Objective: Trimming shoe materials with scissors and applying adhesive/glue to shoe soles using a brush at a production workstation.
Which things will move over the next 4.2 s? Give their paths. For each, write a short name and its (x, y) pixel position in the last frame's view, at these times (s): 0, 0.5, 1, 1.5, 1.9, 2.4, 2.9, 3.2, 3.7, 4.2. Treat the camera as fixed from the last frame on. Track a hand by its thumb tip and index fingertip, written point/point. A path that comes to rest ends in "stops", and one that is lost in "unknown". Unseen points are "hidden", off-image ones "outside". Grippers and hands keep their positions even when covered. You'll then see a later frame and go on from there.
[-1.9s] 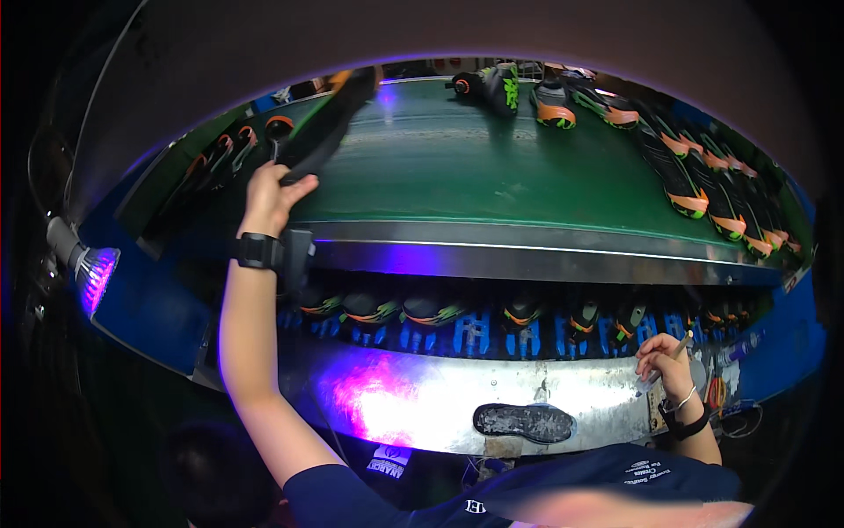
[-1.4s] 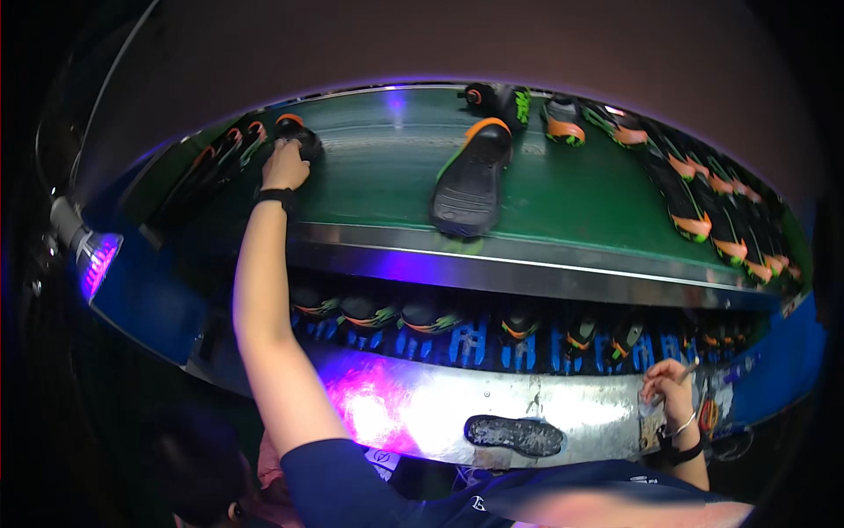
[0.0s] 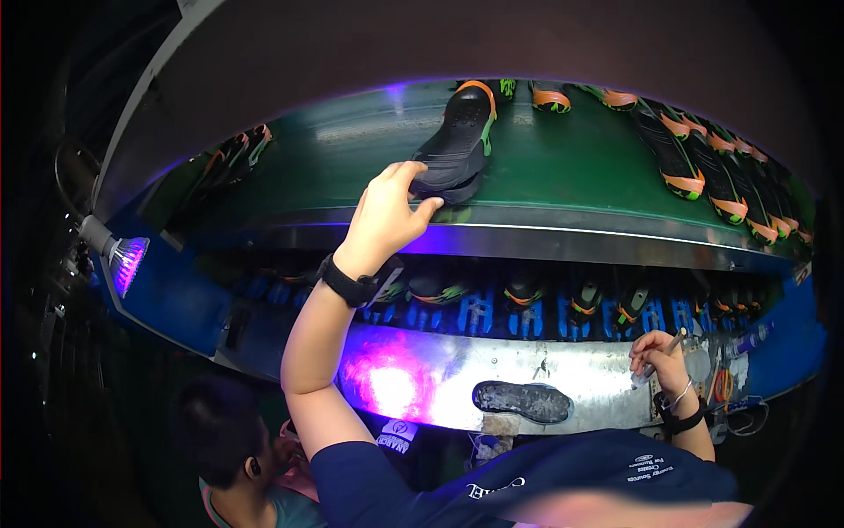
wooden-handled glue brush: (662, 354) (677, 322) (626, 323) (590, 382) hidden hidden hidden hidden hidden hidden
black sole with orange heel: (455, 141) (451, 173) stops
black sole with orange heel: hidden hidden hidden hidden hidden hidden hidden hidden (167, 243) (223, 185)
left hand: (422, 196)/(413, 173) (271, 187)/(259, 182) (329, 260)/(317, 253) outside/(424, 527) outside outside outside (207, 518)/(207, 517) (157, 400)/(156, 398) (193, 388)/(197, 383)
right hand: (648, 356)/(642, 351) (665, 300)/(661, 295) (608, 318)/(597, 315) (590, 382)/(586, 378) (557, 420)/(551, 411) outside outside (208, 506)/(212, 503) (184, 286)/(187, 276) (236, 189)/(243, 184)

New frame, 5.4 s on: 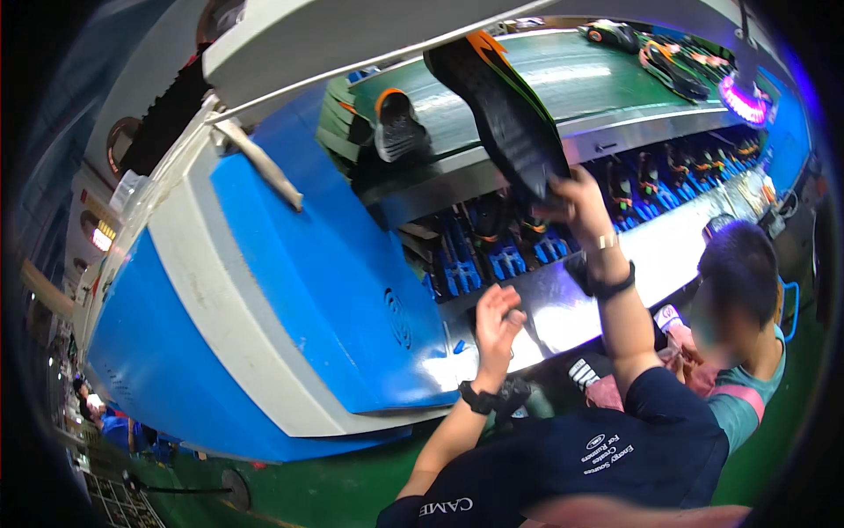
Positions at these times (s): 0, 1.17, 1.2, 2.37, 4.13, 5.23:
black sole with orange heel: (501, 112) (481, 339) (477, 337) (500, 337) (478, 406) (712, 526)
black sole with orange heel: (530, 116) (499, 298) (495, 296) (511, 275) (499, 341) (714, 504)
pair of black soles with orange heels: (400, 128) (407, 102) (402, 102) (497, 118) (518, 246) hidden
left hand: (516, 315)/(504, 287) (498, 359)/(494, 339) (498, 359)/(494, 338) (516, 343)/(510, 321) (515, 410)/(512, 395) (692, 523)/(698, 511)
right hand: (551, 178)/(550, 169) (383, 133)/(382, 126) (382, 133)/(381, 128) (398, 173)/(395, 172) (651, 289)/(635, 269) unknown

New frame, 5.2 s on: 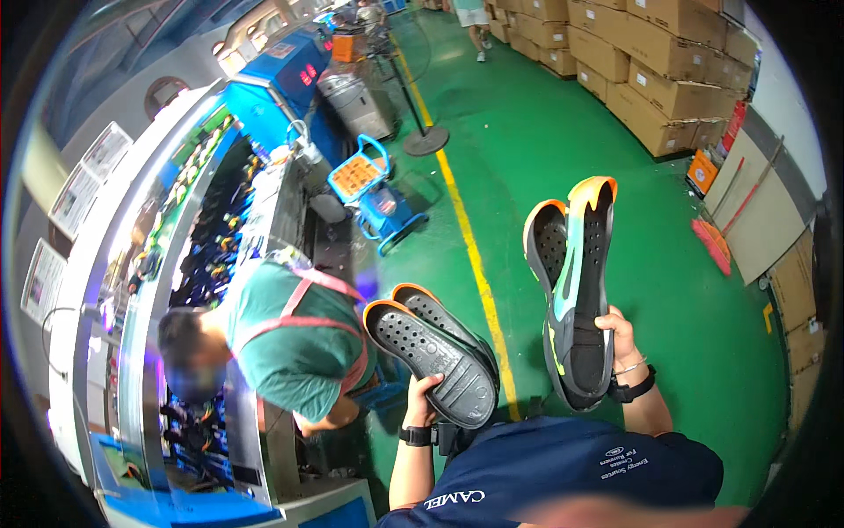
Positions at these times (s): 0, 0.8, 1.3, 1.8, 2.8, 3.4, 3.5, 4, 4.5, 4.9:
black sole with orange heel: (429, 363) (354, 217) (274, 230) (240, 257) (240, 253) (169, 264) (152, 270) (124, 298) (185, 251) (220, 198)
black sole with orange heel: (451, 327) (355, 194) (272, 214) (233, 247) (225, 259) (163, 256) (151, 262) (142, 291) hidden hidden
pair of black soles with orange heels: (575, 293) (429, 145) (322, 142) (230, 172) (133, 250) stops
left hand: (438, 378)/(438, 361) (358, 218)/(358, 215) (279, 225)/(279, 226) (243, 251)/(240, 260) (241, 244)/(237, 259) (170, 259)/(168, 266) (153, 266)/(153, 271) (123, 301)/(126, 304) (177, 249)/(179, 256) (212, 196)/(213, 205)
right hand: (601, 322)/(579, 308) (445, 145)/(437, 153) (335, 137)/(332, 146) (239, 165)/(238, 174) (132, 246)/(142, 249) (187, 220)/(191, 228) (196, 212)/(200, 221) (234, 187)/(237, 191) (237, 198)/(240, 202) (267, 164)/(267, 164)

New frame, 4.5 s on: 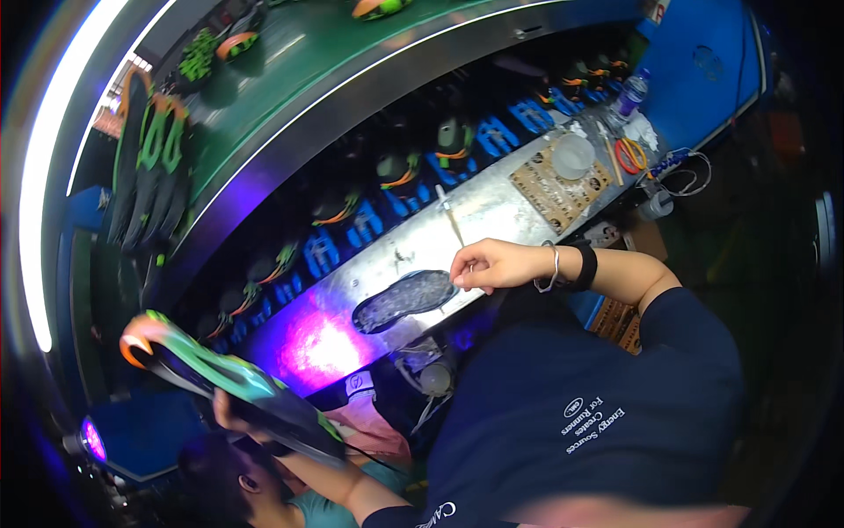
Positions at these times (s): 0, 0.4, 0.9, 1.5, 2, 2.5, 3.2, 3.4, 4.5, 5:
wooden-handled glue brush: (451, 219) (451, 219) (449, 233) (570, 113) (601, 133) (594, 138) (593, 141) (591, 138) (585, 137) (603, 136)
black sole with orange heel: (235, 389) (409, 310) (422, 350) (444, 262) (492, 224) hidden hidden hidden hidden hidden
left hand: (213, 388)/(220, 352) (382, 324)/(383, 262) (368, 358)/(380, 301) (407, 234)/(463, 221) (475, 194)/(516, 194) unknown
right hand: (462, 283)/(459, 281) (601, 150)/(600, 148) (460, 230)/(451, 228) (556, 133)/(551, 130) (591, 143)/(588, 142) (584, 147)/(580, 146) (582, 152)/(581, 150) (582, 151)/(582, 150) (579, 149)/(577, 151) (593, 149)/(589, 149)

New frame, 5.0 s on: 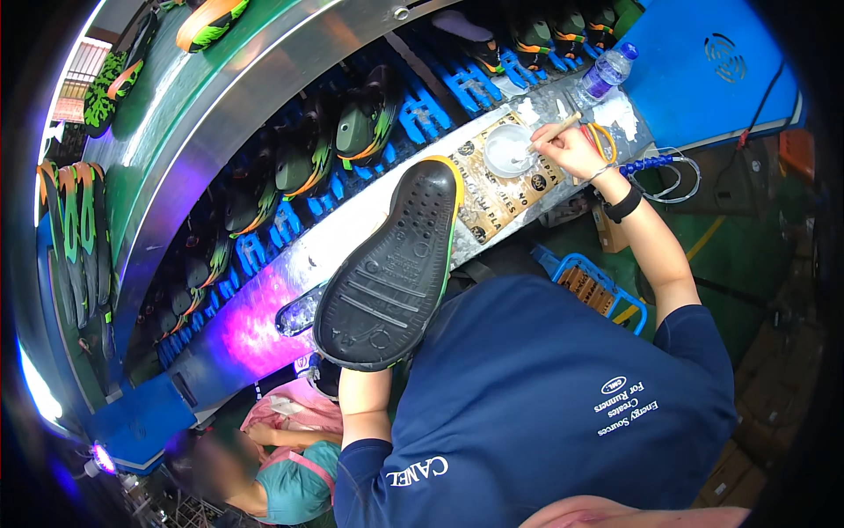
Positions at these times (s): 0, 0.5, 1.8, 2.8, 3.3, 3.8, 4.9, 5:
wooden-handled glue brush: (553, 133) (567, 120) (560, 139) (561, 162) (575, 109) (542, 124) (551, 127) (552, 128)
right hand: (539, 145)/(535, 144) (554, 126)/(547, 122) (530, 155)/(523, 150) (533, 182)/(524, 175) (558, 114)/(553, 112) (526, 137)/(527, 138) (524, 150)/(517, 142) (523, 150)/(515, 141)

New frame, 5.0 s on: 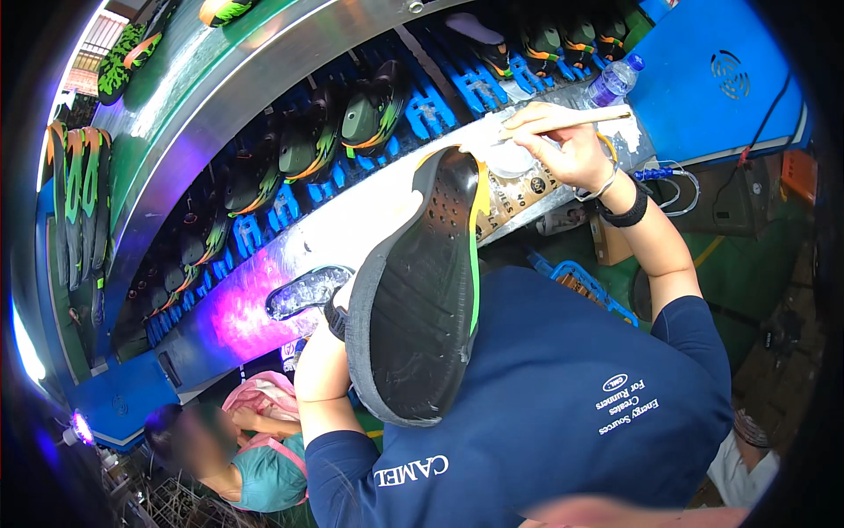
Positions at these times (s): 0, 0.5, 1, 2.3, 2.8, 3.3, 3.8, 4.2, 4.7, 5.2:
wooden-handled glue brush: (551, 125) (551, 157) (554, 160) (554, 188) (551, 210) (597, 128) (597, 134) (578, 129) (523, 126) (489, 127)
black sole with orange heel: (419, 288) (420, 281) (423, 276) (432, 254) (421, 248) (171, 221) (181, 53) (166, 41) stops
pair of black soles with orange heels: (66, 207) (66, 207) (66, 207) (66, 207) (66, 207) (66, 207) (66, 207) (66, 207) (67, 229) (40, 256)
left hand: (405, 194)/(425, 174) (410, 184)/(427, 164) (413, 178)/(428, 159) (401, 176)/(418, 173) (389, 167)/(409, 163) (152, 282)/(127, 244) (181, 111)/(123, 166) (185, 73)/(118, 115) (65, 254)/(59, 286) (46, 308)/(34, 326)
right hand: (521, 145)/(515, 136) (524, 176)/(518, 171) (528, 175)/(523, 170) (519, 214)/(513, 213) (534, 229)/(528, 223) (602, 131)/(589, 120) (598, 135)/(586, 126) (577, 129)/(567, 121) (528, 124)/(517, 118) (484, 130)/(469, 122)

